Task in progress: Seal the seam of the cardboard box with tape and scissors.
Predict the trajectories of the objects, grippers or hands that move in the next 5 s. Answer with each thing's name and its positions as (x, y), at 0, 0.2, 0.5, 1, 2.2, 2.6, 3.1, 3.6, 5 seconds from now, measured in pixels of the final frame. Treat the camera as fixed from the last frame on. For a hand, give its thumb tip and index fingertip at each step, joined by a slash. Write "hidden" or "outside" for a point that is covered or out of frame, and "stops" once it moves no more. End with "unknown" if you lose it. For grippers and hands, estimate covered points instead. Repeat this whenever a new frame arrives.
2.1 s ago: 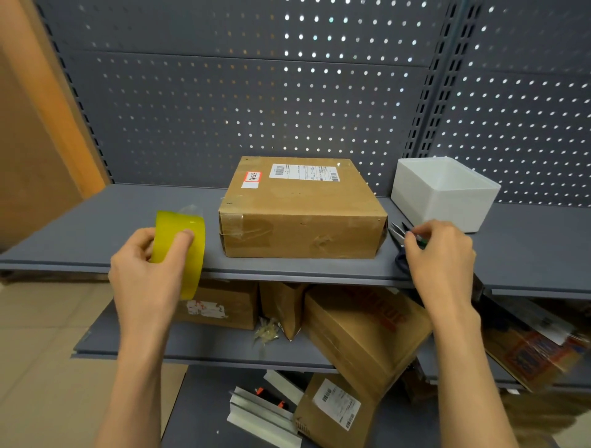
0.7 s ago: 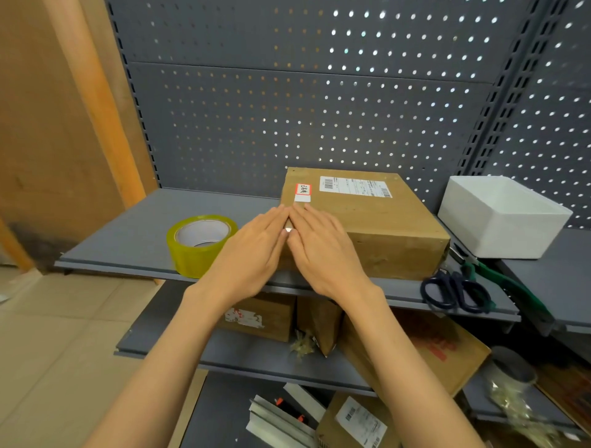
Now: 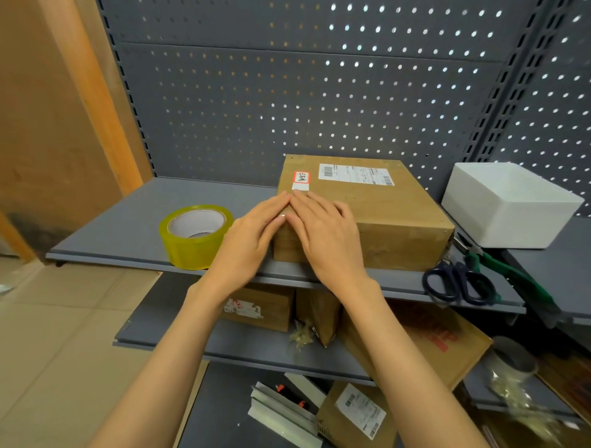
yellow tape roll: (197, 236) (197, 236) (197, 236) (197, 236) (197, 236) (197, 236) (197, 236) (197, 236) (289, 174)
left hand: (284, 216)/(291, 191) (282, 224)/(289, 192) (284, 236)/(288, 192) (279, 220)/(276, 188) (250, 220)/(242, 211) (228, 254)/(209, 228) (278, 229)/(261, 197) (291, 227)/(287, 202) (290, 192)/(285, 183)
right hand: (289, 213)/(291, 204) (288, 219)/(294, 204) (288, 234)/(288, 191) (291, 226)/(284, 203) (301, 225)/(300, 218) (335, 251)/(333, 239) (385, 247)/(386, 238) (373, 239)/(383, 216) (375, 180)/(366, 171)

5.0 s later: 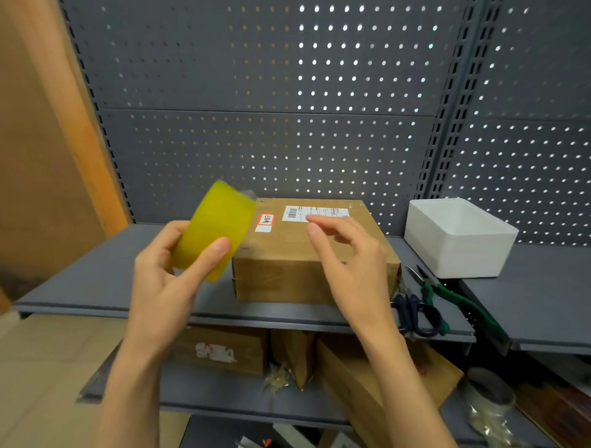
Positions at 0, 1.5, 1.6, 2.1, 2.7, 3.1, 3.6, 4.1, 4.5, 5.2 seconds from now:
yellow tape roll: (214, 229) (257, 305) (255, 305) (274, 330) (267, 320) (266, 330) (282, 327) (234, 253) (243, 208) (257, 214)
left hand: (228, 241)/(223, 234) (294, 294)/(262, 296) (287, 290)/(257, 291) (290, 300)/(290, 297) (292, 290)/(266, 294) (287, 293)/(272, 310) (302, 315)/(296, 298) (281, 218)/(238, 229) (289, 207)/(264, 188) (297, 214)/(276, 194)
right hand: (310, 225)/(303, 217) (287, 254)/(284, 261) (288, 253)/(283, 259) (294, 240)/(292, 245) (284, 244)/(286, 252) (286, 225)/(287, 233) (289, 215)/(290, 223) (326, 198)/(324, 204) (325, 205)/(321, 211) (325, 223)/(325, 228)

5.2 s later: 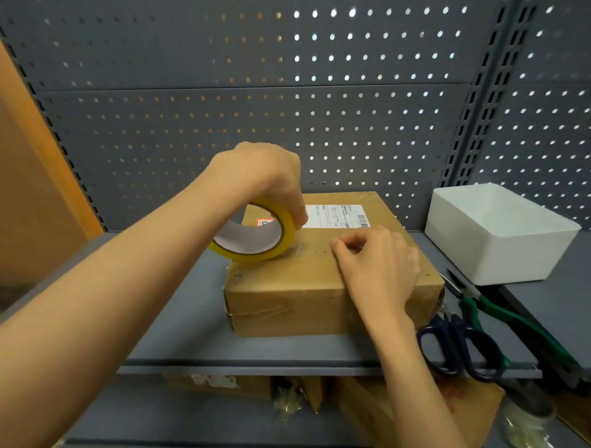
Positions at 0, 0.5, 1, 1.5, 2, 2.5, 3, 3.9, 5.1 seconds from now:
dark blue-handled scissors: (457, 342) (457, 342) (457, 342) (457, 342) (457, 342) (457, 342) (437, 339) (364, 325) (303, 305)
left hand: (305, 222)/(277, 199) (299, 204)/(277, 202) (298, 181)/(275, 184) (302, 184)/(279, 187) (298, 183)/(272, 189) (300, 188)/(272, 193) (298, 188)/(271, 191) (299, 188)/(274, 189) (298, 181)/(269, 188)
right hand: (340, 231)/(340, 236) (359, 230)/(352, 220) (283, 268)/(304, 230) (266, 272)/(292, 233) (272, 268)/(302, 232) (462, 308)/(470, 309) (445, 341)/(457, 317) (330, 346)/(371, 289) (309, 300)/(321, 282)

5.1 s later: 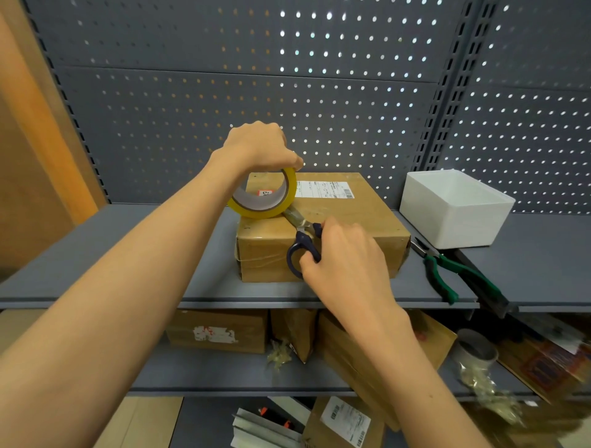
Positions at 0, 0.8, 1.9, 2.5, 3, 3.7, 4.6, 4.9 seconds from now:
yellow tape roll: (261, 188) (260, 188) (262, 191) (270, 188) (254, 168) (189, 252) (196, 253) (196, 253)
dark blue-handled scissors: (306, 238) (300, 242) (434, 242) (427, 269) (425, 273) (446, 277) stops
left hand: (297, 155)/(273, 159) (296, 155)/(272, 160) (294, 154)/(276, 155) (297, 157)/(262, 163) (255, 154)/(238, 146) (208, 255)/(193, 249) (316, 212)/(317, 200) (301, 240)/(302, 241)
right hand: (308, 239)/(318, 227) (299, 244)/(301, 233) (440, 250)/(439, 251) (434, 272)/(442, 260) (430, 265)/(433, 264) (399, 226)/(396, 218) (319, 216)/(312, 199) (324, 216)/(326, 203)

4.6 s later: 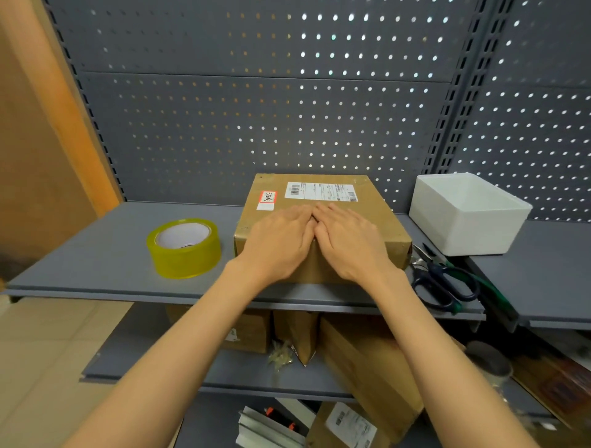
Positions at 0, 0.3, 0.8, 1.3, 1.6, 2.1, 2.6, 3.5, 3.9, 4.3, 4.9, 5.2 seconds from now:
yellow tape roll: (185, 248) (185, 248) (185, 248) (185, 248) (185, 248) (185, 248) (185, 248) (315, 167) (498, 235) (493, 251) (459, 267) (449, 284)
left hand: (314, 214)/(317, 202) (299, 242)/(300, 242) (315, 218)/(312, 215) (310, 217)/(302, 220) (306, 216)/(290, 221) (249, 216)/(228, 205) (214, 210)/(214, 205) (289, 150)/(290, 157) (446, 225)/(438, 214) (475, 260)/(462, 249) (467, 288)/(445, 266) (453, 270)/(412, 255)
right hand: (318, 218)/(313, 201) (322, 218)/(327, 205) (322, 218)/(316, 209) (325, 219)/(330, 220) (340, 216)/(348, 211) (394, 221)/(390, 227) (389, 222)/(383, 234) (400, 186)/(391, 165) (438, 195)/(417, 162) (449, 202)/(439, 190) (425, 213)/(433, 202) (410, 231)/(422, 238)

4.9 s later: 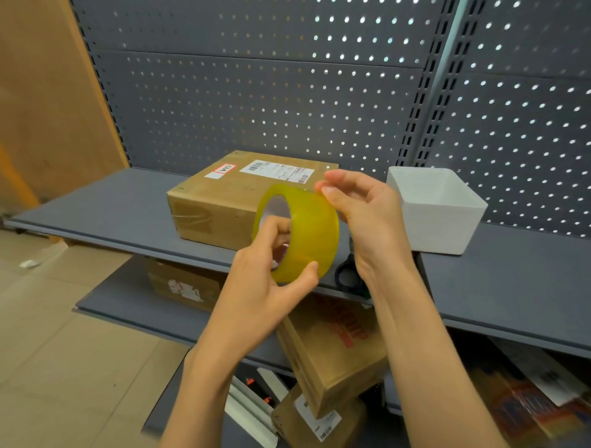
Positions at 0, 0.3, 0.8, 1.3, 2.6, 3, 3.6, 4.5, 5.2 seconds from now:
yellow tape roll: (295, 232) (265, 240) (264, 243) (270, 250) (253, 242) (264, 240) (262, 227) (257, 246) (217, 273)
left hand: (327, 259)/(312, 237) (307, 239)/(283, 223) (296, 241)/(284, 221) (296, 249)/(289, 226) (281, 248)/(269, 220) (281, 256)/(279, 218) (293, 256)/(282, 220) (270, 250)/(275, 222) (237, 252)/(239, 251)
right hand: (322, 189)/(319, 177) (284, 201)/(272, 202) (318, 203)/(287, 178) (291, 206)/(293, 207) (331, 214)/(309, 224) (310, 209)/(301, 216) (282, 199)/(280, 179) (282, 206)/(282, 208) (316, 174)/(320, 178)

